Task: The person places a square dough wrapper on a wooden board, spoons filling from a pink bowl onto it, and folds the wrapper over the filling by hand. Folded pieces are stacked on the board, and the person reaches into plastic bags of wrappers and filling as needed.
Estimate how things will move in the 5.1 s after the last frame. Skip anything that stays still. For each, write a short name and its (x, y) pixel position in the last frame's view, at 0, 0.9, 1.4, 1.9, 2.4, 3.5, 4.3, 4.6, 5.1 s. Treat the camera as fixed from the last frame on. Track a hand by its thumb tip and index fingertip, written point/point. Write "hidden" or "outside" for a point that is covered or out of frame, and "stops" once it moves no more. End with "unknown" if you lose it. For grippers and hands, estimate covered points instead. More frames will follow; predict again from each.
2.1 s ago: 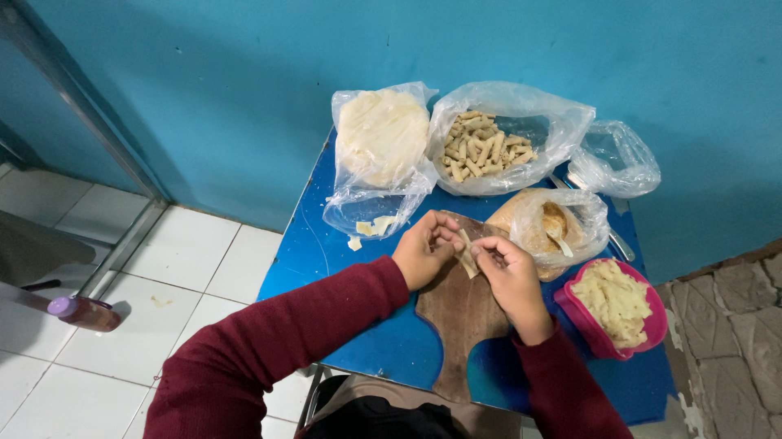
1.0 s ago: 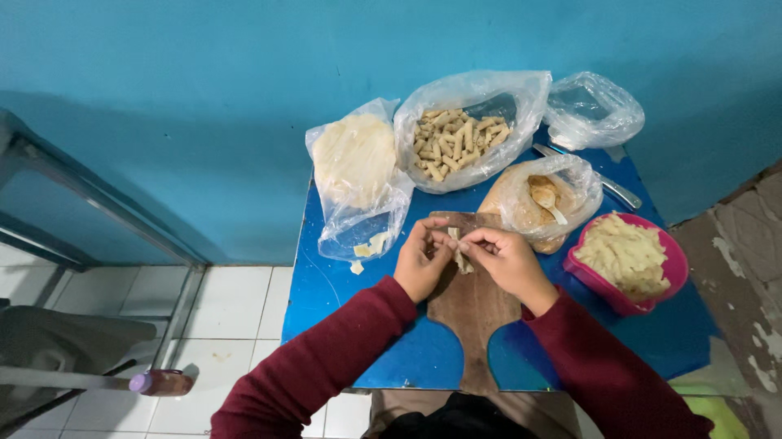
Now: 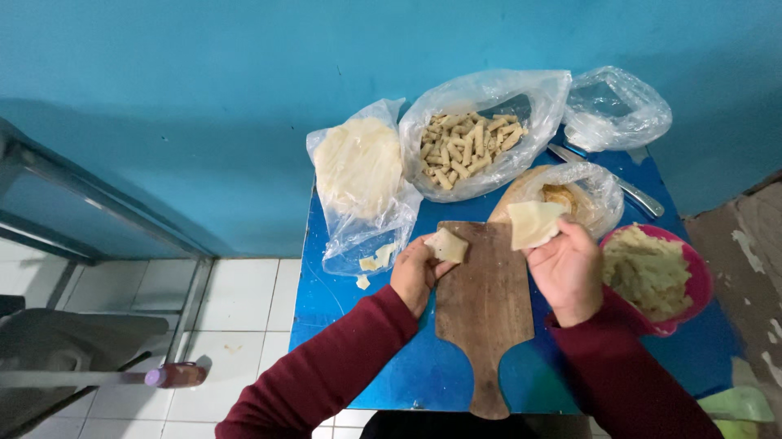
triangular dough wrapper: (447, 246) (499, 281) (490, 280) stops
triangular dough wrapper: (534, 223) (527, 239) (538, 277) (526, 281) (493, 283) (494, 287) (513, 297) (506, 292) (499, 300)
triangular dough wrapper: (534, 223) (519, 256) (523, 284) (512, 290) (494, 296) (545, 288) (544, 347) (541, 335) (529, 310)
triangular dough wrapper: (534, 223) (519, 256) (523, 284) (512, 290) (494, 296) (545, 288) (544, 347) (541, 335) (529, 310)
left hand: (431, 246)/(447, 234) (479, 282)/(489, 267) (478, 269)/(472, 234) (489, 299)/(493, 291) (484, 300)/(486, 296) (464, 289)/(465, 272) (495, 308)/(483, 281) (492, 300)/(487, 274) (489, 315)/(481, 274)
right hand: (561, 216)/(541, 200) (526, 255)/(537, 250) (530, 281)/(538, 277) (515, 293)/(526, 290) (495, 309)/(502, 295) (577, 288)/(557, 272) (529, 311)/(512, 300) (520, 302)/(513, 297) (511, 308)/(515, 291)

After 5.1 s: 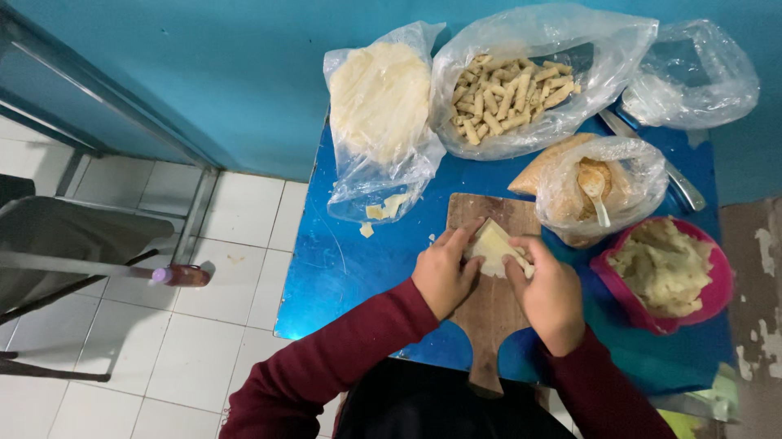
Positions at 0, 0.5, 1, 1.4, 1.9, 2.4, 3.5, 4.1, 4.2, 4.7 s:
triangular dough wrapper: (524, 263) (554, 282) (546, 277) (542, 278) (535, 286) (521, 291) (496, 261) (503, 290) (504, 294) (520, 283)
triangular dough wrapper: (524, 263) (554, 282) (545, 277) (542, 278) (535, 286) (521, 291) (495, 262) (500, 293) (501, 297) (484, 294)
left hand: (480, 261)/(481, 218) (475, 269)/(473, 239) (476, 273)/(486, 258) (472, 268)/(478, 247) (467, 271)/(469, 256) (488, 283)/(489, 262) (495, 295)/(492, 286) (487, 300)/(486, 296) (480, 294)/(480, 297) (457, 295)/(459, 298)
right hand: (505, 259)/(514, 241) (525, 271)/(548, 242) (523, 266)/(536, 262) (519, 268)/(532, 265) (514, 277)/(527, 278) (532, 287)/(527, 261) (508, 291)/(508, 278) (523, 286)/(509, 284) (540, 282)/(521, 276) (553, 273)/(533, 266)

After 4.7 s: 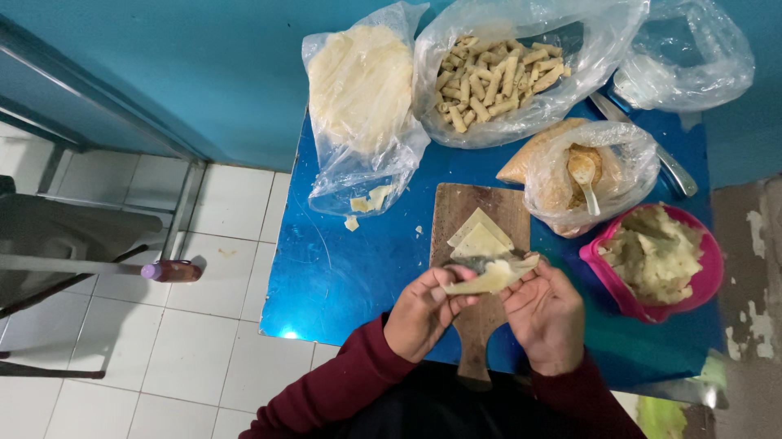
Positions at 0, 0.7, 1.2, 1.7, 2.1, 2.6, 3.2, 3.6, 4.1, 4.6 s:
triangular dough wrapper: (511, 272) (493, 287) (462, 286) (479, 266) (481, 254) stops
triangular dough wrapper: (474, 284) (424, 301) (421, 291) (433, 291) (465, 300) (482, 270) (482, 277) stops
torn dough wrapper scrap: (378, 196) (378, 196) (378, 196) (378, 196) (378, 196) (378, 196) (381, 199) (393, 217) (459, 262) (431, 260)
left hand: (447, 286)/(449, 289) (426, 300)/(424, 299) (433, 296)/(431, 280) (438, 293)/(442, 278) (459, 295)/(464, 271) (467, 275)/(468, 252) (380, 207)/(375, 195) (389, 219)/(386, 217) (454, 275)/(455, 254) (430, 267)/(432, 263)
right hand: (544, 262)/(524, 255) (508, 267)/(499, 265) (468, 273)/(470, 265) (488, 254)/(493, 248) (482, 296)/(474, 266) (492, 273)/(502, 243) (493, 276)/(507, 249) (496, 282)/(506, 258) (481, 291)/(479, 281) (482, 281)/(491, 273)

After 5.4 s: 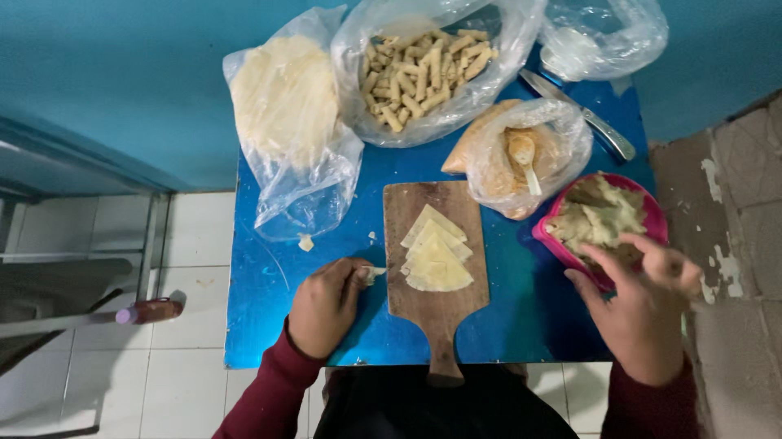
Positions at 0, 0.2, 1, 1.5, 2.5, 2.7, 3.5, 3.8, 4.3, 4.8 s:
small dough scrap: (305, 243) (305, 243) hidden hidden (454, 331) (454, 332) (451, 325) (444, 316) stops
left hand: (361, 272)/(364, 268) (364, 271)/(364, 262) (307, 243)/(306, 242) (402, 299)/(406, 293) (448, 333)/(450, 329) (448, 335)/(450, 329) (445, 328)/(442, 323) (437, 319)/(445, 304) (433, 283)/(422, 244) (435, 284)/(423, 244)
right hand: (567, 277)/(585, 248) (556, 277)/(568, 245) (573, 278)/(584, 263) (597, 299)/(632, 245) (567, 271)/(586, 239) (582, 297)/(596, 246) (571, 292)/(608, 269) (565, 287)/(562, 264) (476, 266)/(442, 255) (498, 260)/(460, 250)

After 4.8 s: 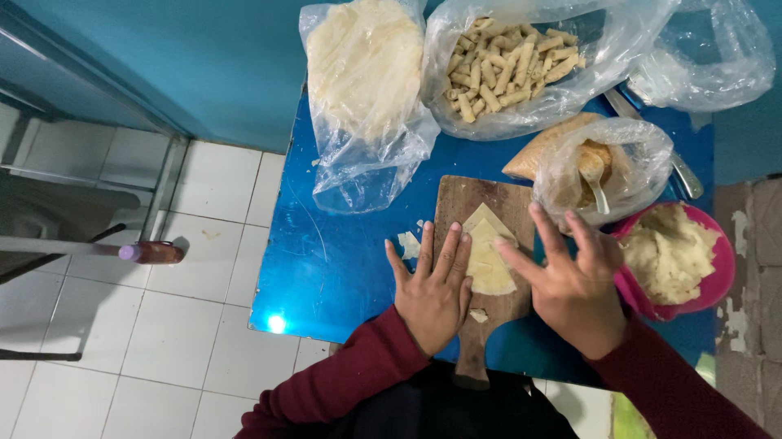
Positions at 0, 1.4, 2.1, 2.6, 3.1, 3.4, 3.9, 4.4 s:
right hand: (541, 266)/(503, 248) (528, 231)/(483, 207) (516, 262)/(472, 229) (539, 262)/(488, 240) (538, 235)/(506, 205) (521, 269)/(474, 250) (531, 285)/(488, 256) (535, 295)/(487, 272)

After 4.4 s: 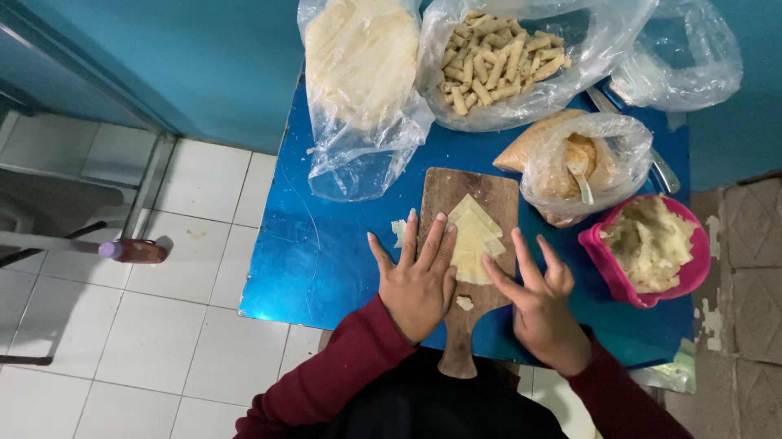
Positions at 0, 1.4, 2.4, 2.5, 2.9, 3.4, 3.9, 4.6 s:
white plastic spoon: (580, 174) (600, 162) (493, 264) (493, 265) (500, 263) (615, 172) (591, 187) (591, 187)
left hand: (451, 268)/(449, 226) (444, 266)/(431, 257) (454, 268)/(442, 269) (455, 269)/(445, 268) (451, 273)/(446, 260) (459, 275)/(459, 254) (454, 278)/(463, 263) (458, 279)/(464, 266)
right hand: (524, 286)/(479, 263) (636, 163)/(630, 161) (535, 289)/(525, 272) (534, 288)/(526, 272) (541, 276)/(535, 264) (637, 193)/(635, 178) (495, 286)/(506, 282) (491, 291)/(502, 285)

